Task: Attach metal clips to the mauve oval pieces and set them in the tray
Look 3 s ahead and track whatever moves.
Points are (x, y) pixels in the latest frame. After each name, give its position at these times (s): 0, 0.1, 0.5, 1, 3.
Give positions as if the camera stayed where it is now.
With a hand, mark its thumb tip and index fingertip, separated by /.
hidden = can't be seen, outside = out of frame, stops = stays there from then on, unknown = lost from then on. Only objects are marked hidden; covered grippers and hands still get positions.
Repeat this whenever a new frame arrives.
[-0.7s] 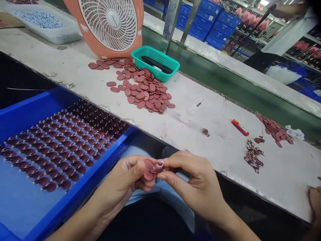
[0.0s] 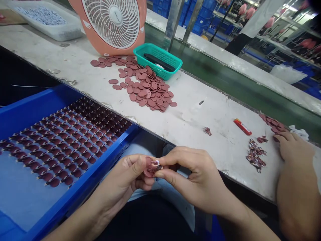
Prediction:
mauve oval piece: (149, 167) (150, 167) (148, 167) (146, 166) (138, 179)
small metal clip: (156, 165) (157, 164) (156, 164) (151, 170) (140, 199)
left hand: (152, 156)/(152, 172) (151, 155)/(153, 170) (149, 154)/(151, 171) (150, 157)/(151, 171) (140, 176)/(146, 175)
right hand: (157, 173)/(155, 170) (158, 174)/(155, 171) (156, 172)/(153, 170) (155, 175)/(152, 173) (144, 209)/(140, 197)

